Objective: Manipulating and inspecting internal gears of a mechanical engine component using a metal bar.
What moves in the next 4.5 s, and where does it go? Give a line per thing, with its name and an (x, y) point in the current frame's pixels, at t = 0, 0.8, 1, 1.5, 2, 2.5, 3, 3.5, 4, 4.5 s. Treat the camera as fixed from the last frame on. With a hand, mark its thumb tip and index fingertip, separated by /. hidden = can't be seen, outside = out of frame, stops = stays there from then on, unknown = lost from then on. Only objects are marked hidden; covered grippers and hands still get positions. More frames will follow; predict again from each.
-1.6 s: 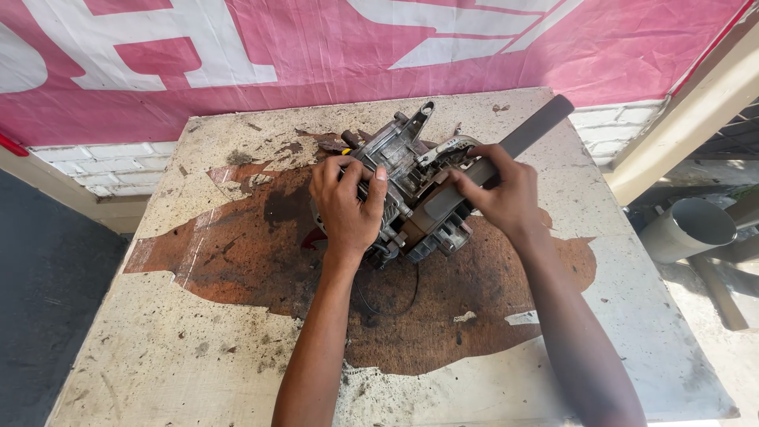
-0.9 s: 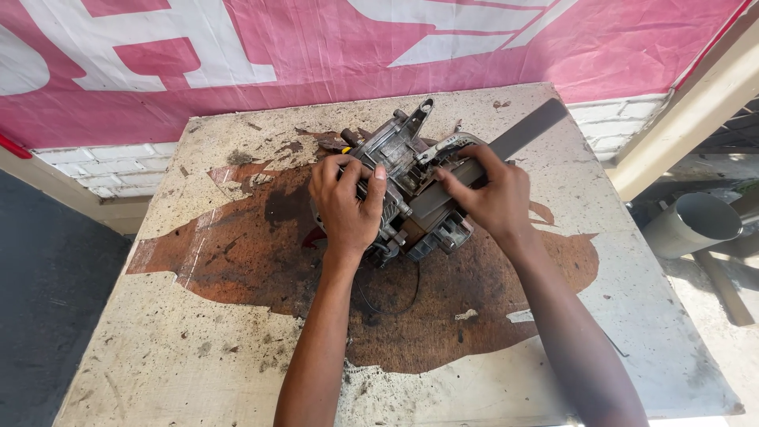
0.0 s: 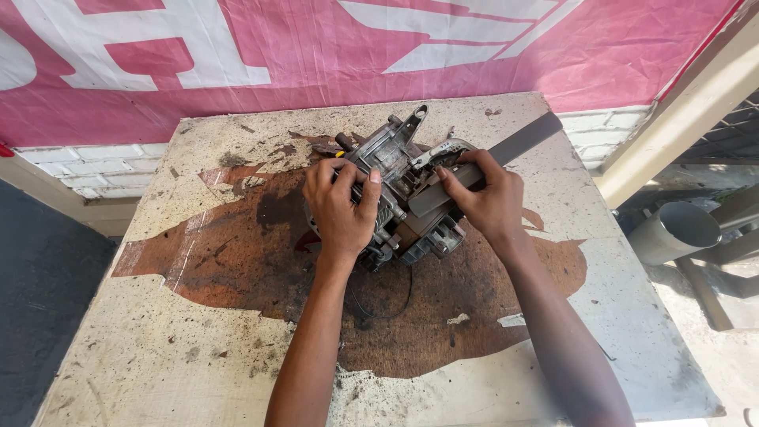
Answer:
long flat dark metal bar: (485, 164) (484, 163) (463, 173) (475, 168) (475, 167) (480, 167) (470, 172) (480, 163) (487, 160) (488, 161)
right hand: (437, 174)/(454, 163) (437, 175)/(456, 162) (417, 193)/(437, 175) (425, 181)/(444, 168) (429, 179)/(447, 167) (425, 181)/(444, 168) (420, 182)/(436, 172) (430, 173)/(448, 163) (442, 168)/(459, 158) (441, 168)/(459, 156)

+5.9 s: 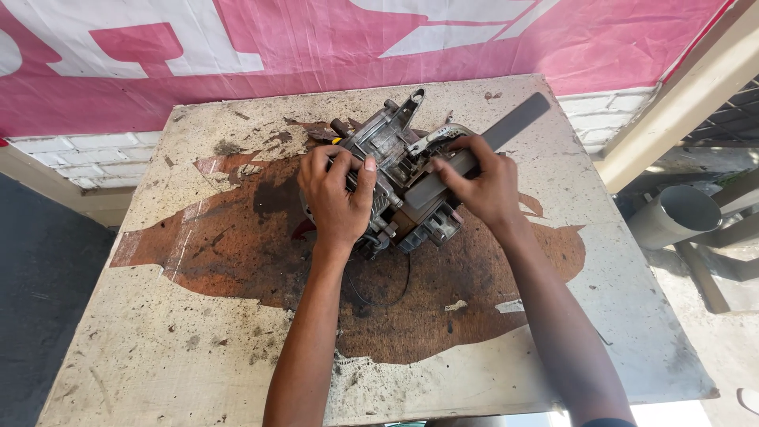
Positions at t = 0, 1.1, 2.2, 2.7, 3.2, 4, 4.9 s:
long flat dark metal bar: (477, 151) (513, 138) (468, 156) (472, 153) (458, 158) (471, 153) (480, 149)
right hand: (429, 161)/(444, 147) (467, 137)/(485, 134) (416, 170)/(436, 155) (418, 167)/(434, 150) (414, 175)/(428, 155) (437, 157)/(444, 144) (444, 153)/(456, 143)

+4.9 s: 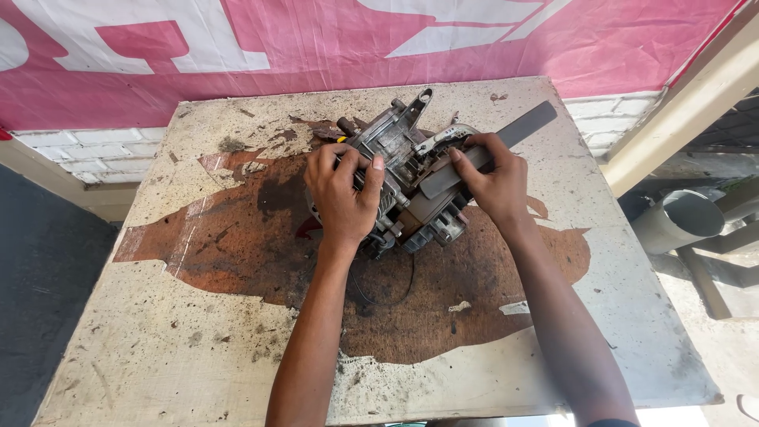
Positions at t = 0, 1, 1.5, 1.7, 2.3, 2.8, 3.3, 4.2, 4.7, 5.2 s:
long flat dark metal bar: (487, 149) (490, 149) (491, 149) (464, 162) (463, 158) (463, 157) (471, 152) (465, 158) (475, 155) (476, 154)
right hand: (451, 153)/(464, 143) (452, 153)/(464, 143) (454, 151)/(466, 141) (414, 179)/(433, 164) (416, 176)/(434, 162) (417, 178)/(434, 162) (427, 169)/(442, 152) (417, 177)/(437, 157) (429, 168)/(444, 153) (430, 162)/(446, 149)

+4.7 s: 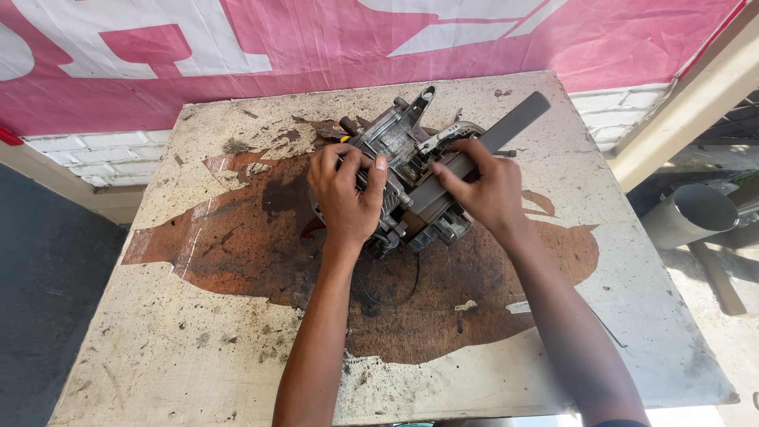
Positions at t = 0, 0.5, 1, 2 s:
long flat dark metal bar: (478, 153) (479, 152) (488, 150) (503, 145)
right hand: (432, 167)/(447, 151) (433, 161)/(449, 147) (453, 149)/(460, 144) (460, 148)/(471, 137)

